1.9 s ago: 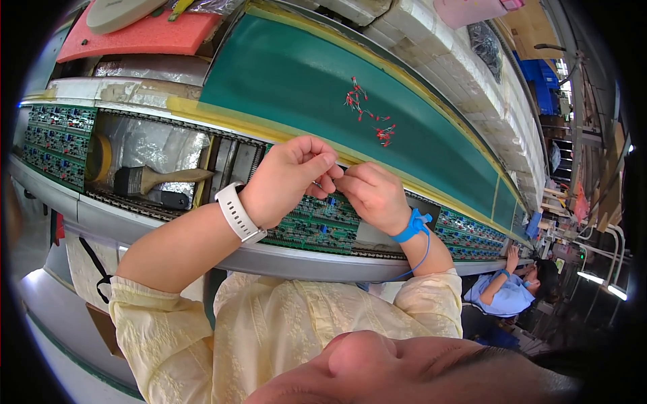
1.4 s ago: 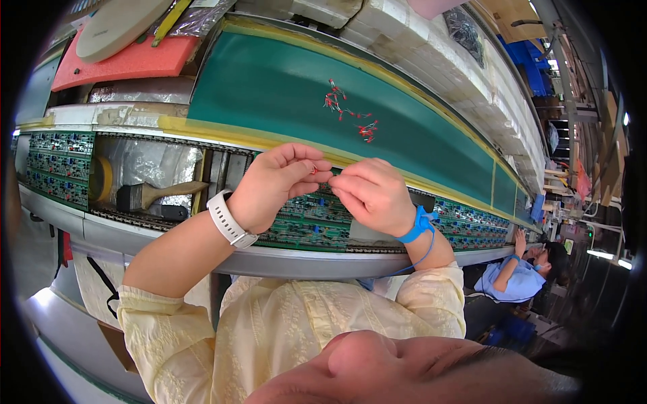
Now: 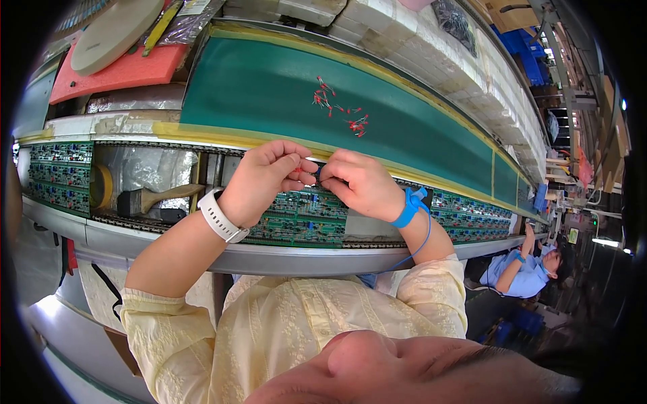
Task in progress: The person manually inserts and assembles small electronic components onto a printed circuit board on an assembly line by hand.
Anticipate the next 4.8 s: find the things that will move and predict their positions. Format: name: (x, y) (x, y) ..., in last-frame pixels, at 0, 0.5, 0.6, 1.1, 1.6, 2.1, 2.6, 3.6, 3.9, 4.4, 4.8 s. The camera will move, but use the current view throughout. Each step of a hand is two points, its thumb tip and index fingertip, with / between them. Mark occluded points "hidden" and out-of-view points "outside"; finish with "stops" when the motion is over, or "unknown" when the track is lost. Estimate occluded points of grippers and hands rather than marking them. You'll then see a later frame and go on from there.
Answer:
handful of small red LEDs: (298, 172) (298, 174) (298, 174) (298, 176) (301, 171) (298, 168) (305, 193) hidden hidden hidden hidden
small red LED with wire leads: hidden hidden hidden hidden hidden (328, 168) (329, 168) (332, 170) (316, 205) hidden hidden
right hand: (328, 183)/(327, 180) (326, 182)/(326, 180) (327, 182)/(326, 180) (327, 184)/(327, 180) (327, 182)/(326, 181) (336, 178)/(333, 173) (325, 189)/(324, 183) (340, 171)/(341, 168) (324, 206)/(320, 203) stops

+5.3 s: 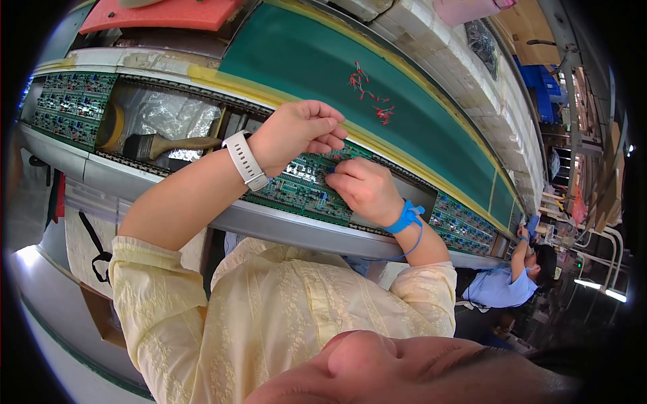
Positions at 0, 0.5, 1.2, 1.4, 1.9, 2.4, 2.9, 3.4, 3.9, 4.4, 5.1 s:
small red LED with wire leads: hidden hidden (349, 158) (352, 162) (333, 184) hidden hidden hidden hidden hidden hidden
small red LED with wire leads: hidden hidden hidden hidden hidden hidden hidden hidden hidden (343, 161) (320, 204)
left hand: (334, 120)/(339, 122) (334, 120)/(350, 143) (347, 154)/(346, 162) (340, 138)/(341, 146) (337, 132)/(337, 139) (336, 132)/(336, 139) (338, 132)/(337, 139) (336, 127)/(338, 136) (344, 161)/(339, 167) (343, 168)/(338, 173) (335, 131)/(338, 132)
right hand: (338, 185)/(333, 181) (352, 164)/(353, 155) (353, 164)/(358, 159) (362, 163)/(364, 158) (339, 187)/(343, 185) (336, 185)/(338, 181) (340, 187)/(336, 180) (342, 191)/(334, 184) (357, 162)/(353, 153) (349, 165)/(349, 158) (328, 208)/(328, 205)

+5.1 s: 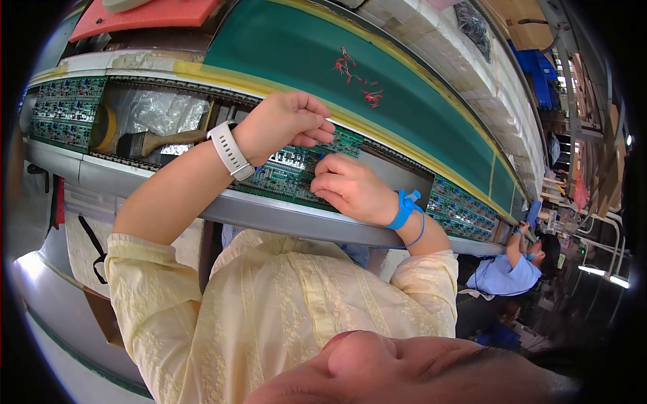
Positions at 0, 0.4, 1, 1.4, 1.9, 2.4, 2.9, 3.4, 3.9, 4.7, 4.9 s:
handful of small red LEDs: hidden hidden hidden hidden hidden (317, 124) (322, 139) hidden hidden hidden hidden
small red LED with wire leads: hidden hidden hidden hidden hidden hidden hidden (338, 144) (339, 148) (314, 193) hidden
left hand: (323, 116)/(327, 117) (326, 113)/(329, 118) (325, 116)/(330, 116) (326, 116)/(330, 117) (329, 116)/(332, 117) (332, 101)/(335, 115) (325, 97)/(352, 138) (338, 142)/(336, 150) (334, 141)/(334, 151) (326, 114)/(328, 123) (324, 115)/(328, 123)
right hand: (320, 195)/(320, 192) (320, 197)/(317, 193) (321, 197)/(319, 194) (320, 197)/(318, 194) (321, 195)/(317, 193) (325, 196)/(316, 193) (325, 159)/(323, 149) (343, 152)/(346, 145) (346, 153)/(347, 141) (322, 195)/(325, 191) (323, 195)/(327, 194)

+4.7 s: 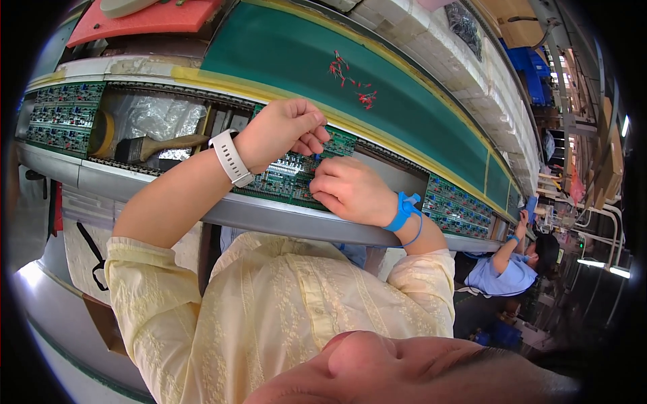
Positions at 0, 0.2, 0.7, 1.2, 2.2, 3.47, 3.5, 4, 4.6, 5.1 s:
green printed circuit board panel: (294, 170) (294, 170) (294, 170) (294, 170) (293, 167) (333, 177) stops
small red LED with wire leads: hidden hidden hidden hidden hidden (332, 129) (332, 129) (324, 138) (314, 141) hidden
left hand: (321, 116)/(324, 125) (319, 117)/(323, 125) (320, 117)/(323, 126) (324, 117)/(326, 128) (319, 106)/(322, 116) (329, 130)/(327, 138) (329, 131)/(327, 138) (309, 109)/(313, 105) (302, 116)/(311, 113) (289, 127)/(298, 132)
right hand: (319, 196)/(322, 192) (320, 196)/(324, 195) (317, 196)/(326, 196) (321, 197)/(317, 194) (330, 188)/(309, 177) (339, 133)/(340, 127) (339, 133)/(339, 128) (333, 141)/(330, 135) (322, 145)/(322, 141) (319, 145)/(319, 142)

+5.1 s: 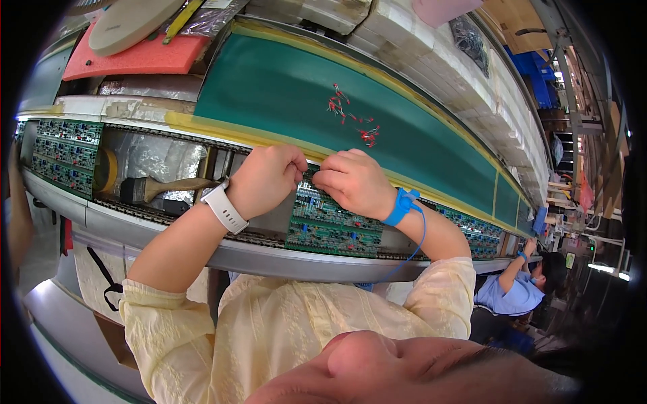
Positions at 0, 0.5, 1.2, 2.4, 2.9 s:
left hand: (289, 168)/(299, 172) (295, 167)/(302, 170) (302, 150)/(311, 155) (300, 131)/(331, 149) (318, 161)/(322, 171)
right hand: (321, 186)/(320, 184) (329, 188)/(320, 185) (328, 194)/(318, 187) (312, 170)/(311, 165) (331, 163)/(329, 157)

